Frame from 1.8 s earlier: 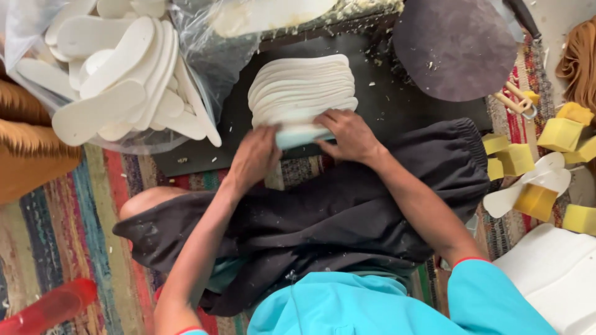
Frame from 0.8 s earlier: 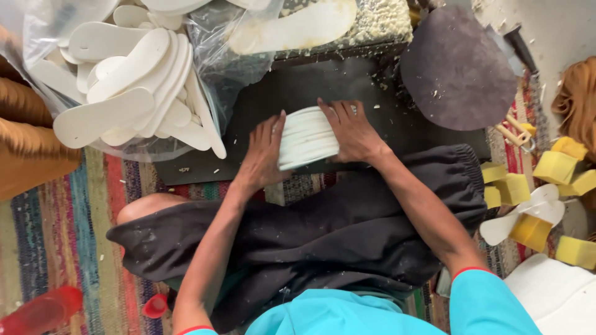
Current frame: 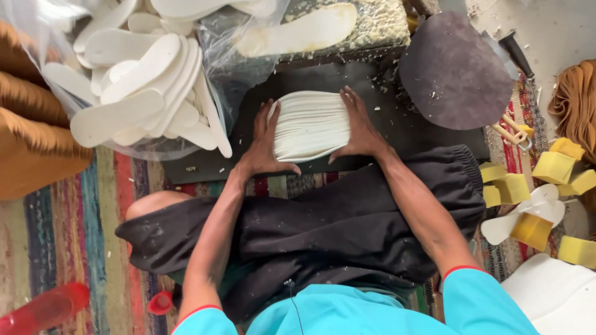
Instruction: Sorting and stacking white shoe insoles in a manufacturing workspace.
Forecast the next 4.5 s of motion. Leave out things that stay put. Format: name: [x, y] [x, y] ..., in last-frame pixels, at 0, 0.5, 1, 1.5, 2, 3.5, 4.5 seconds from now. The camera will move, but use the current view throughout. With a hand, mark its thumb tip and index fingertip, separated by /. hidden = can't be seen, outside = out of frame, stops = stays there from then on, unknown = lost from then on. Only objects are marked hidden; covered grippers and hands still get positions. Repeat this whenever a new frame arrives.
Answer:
left hand: [300, 172]/[278, 104] [300, 168]/[291, 103] [305, 166]/[295, 101] [304, 168]/[276, 101] [304, 161]/[273, 101] [297, 161]/[279, 107] [294, 163]/[271, 104]
right hand: [330, 159]/[342, 92] [327, 157]/[335, 94] [316, 164]/[317, 100] [338, 160]/[345, 91] [337, 151]/[356, 88] [338, 157]/[347, 96] [334, 158]/[348, 96]

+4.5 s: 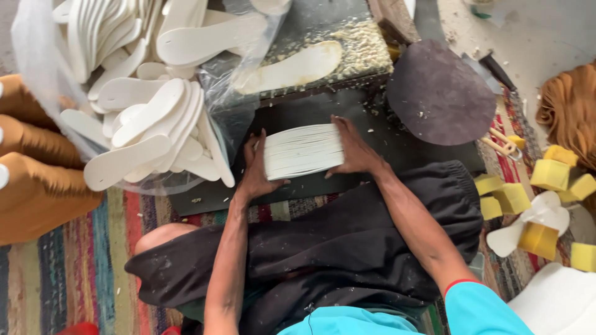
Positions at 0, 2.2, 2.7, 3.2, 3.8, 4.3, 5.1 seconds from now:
thick stack of white insoles: [303, 152] outside outside outside outside hidden hidden
left hand: [289, 184]/[262, 131] [294, 179]/[275, 130] [282, 180]/[271, 134] [279, 182]/[270, 140] [281, 181]/[271, 141] [287, 178]/[279, 150] [198, 137]/[135, 101]
right hand: [326, 175]/[333, 116] outside outside outside outside outside [284, 182]/[280, 165]

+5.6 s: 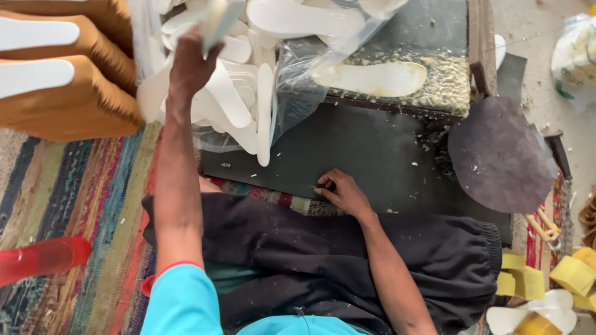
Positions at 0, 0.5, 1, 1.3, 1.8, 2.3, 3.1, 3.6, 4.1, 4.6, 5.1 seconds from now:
stack of white insoles: [220, 22] [341, 167] [356, 152] [351, 163] [354, 163] [461, 157] [366, 165] [322, 173] [391, 174] [324, 191] [344, 198]
loose bunch of white insoles: [264, 112] [264, 112] [264, 112] [269, 106] [234, 153] [373, 178] [328, 156] stops
left hand: [222, 53]/[218, 44] [346, 168]/[332, 141] [273, 115]/[257, 92] [280, 103]/[258, 87] [236, 138]/[230, 123] [283, 191]/[296, 152] [246, 167]/[265, 154] [305, 176]/[300, 156] [300, 166]/[330, 165] [300, 172]/[318, 167] [291, 167]/[318, 173]
right hand: [318, 191]/[321, 182] [343, 175]/[338, 164] [348, 156]/[350, 152] [343, 162]/[350, 160] [344, 162]/[351, 159] [450, 167]/[447, 158] [375, 163]/[372, 165] [350, 180]/[350, 173] [391, 180]/[394, 170] [336, 196]/[325, 199] [344, 193]/[353, 169]

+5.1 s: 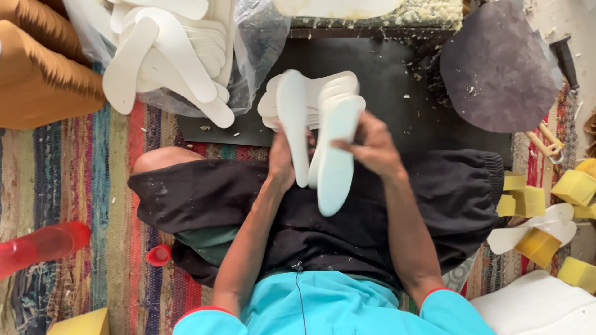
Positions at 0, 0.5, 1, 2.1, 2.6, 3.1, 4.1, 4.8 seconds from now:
stack of white insoles: [333, 149] [296, 134] [313, 120] [310, 152] [320, 125] [325, 111] stops
left hand: [276, 124]/[306, 128] [259, 135]/[293, 120] [296, 128]/[274, 118] [299, 174]/[301, 125] [290, 144]/[309, 112] [304, 146]/[292, 90] [140, 82]/[121, 98] [120, 40]/[113, 40]
right hand: [332, 142]/[339, 116] [317, 161]/[315, 159] [321, 132]/[323, 106] [330, 179]/[333, 135] [339, 143]/[332, 95] [340, 147]/[361, 88] [331, 129]/[342, 96] [333, 127]/[343, 98]

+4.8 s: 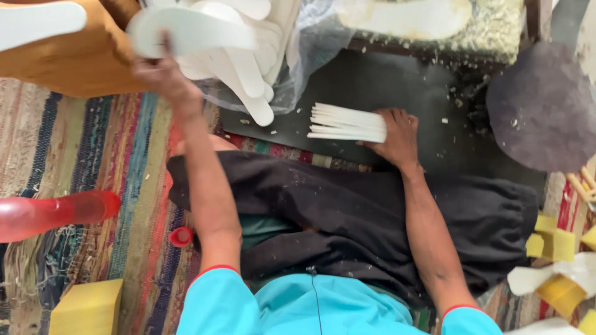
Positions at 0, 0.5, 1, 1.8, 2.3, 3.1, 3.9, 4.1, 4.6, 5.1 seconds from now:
stack of white insoles: [348, 124] [349, 124] [349, 128] [408, 118] [378, 126] [347, 122] [366, 133] [365, 134] [374, 130] [369, 140]
fanned bunch of white insoles: [228, 56] [234, 44] [238, 37] [209, 41] [327, 99] [340, 140] hidden hidden hidden hidden
left hand: [167, 34]/[160, 32] [228, 29]/[193, 66] [239, 30]/[196, 50] [224, 67]/[190, 53] [339, 112]/[330, 95] [328, 159]/[334, 108] [343, 167]/[361, 104] [343, 163]/[344, 99] [346, 166]/[348, 96] [337, 164]/[350, 114]
right hand: [358, 142]/[374, 114] [360, 143]/[376, 115] [362, 145]/[379, 114] [398, 146]/[401, 120] [375, 146]/[376, 122] [341, 189]/[360, 121] [371, 168]/[366, 113] [377, 175]/[394, 112] [383, 165]/[419, 99] [376, 167]/[412, 102]

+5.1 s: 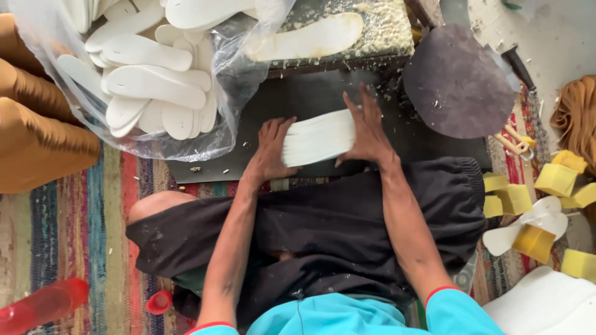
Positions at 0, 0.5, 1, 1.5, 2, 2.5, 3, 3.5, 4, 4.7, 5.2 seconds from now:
stack of white insoles: [319, 138] [317, 128] [322, 126] [318, 132] [311, 136] [319, 127] [315, 125] [315, 130] [316, 139] [558, 244] outside
left hand: [297, 168]/[293, 118] [298, 168]/[273, 105] [311, 170]/[291, 104] [310, 164]/[294, 106] [305, 167]/[291, 110] [306, 156]/[283, 105] [307, 162]/[274, 102] [293, 153]/[281, 112] [294, 164]/[281, 114] [308, 156]/[298, 116] [305, 154]/[294, 117]
right hand: [334, 162]/[347, 94] [341, 160]/[358, 96] [334, 161]/[347, 98] [329, 163]/[335, 108] [319, 161]/[321, 105] [331, 153]/[346, 94] [328, 157]/[342, 99] [335, 147]/[347, 98] [343, 165]/[350, 114] [512, 310]/[566, 300] outside

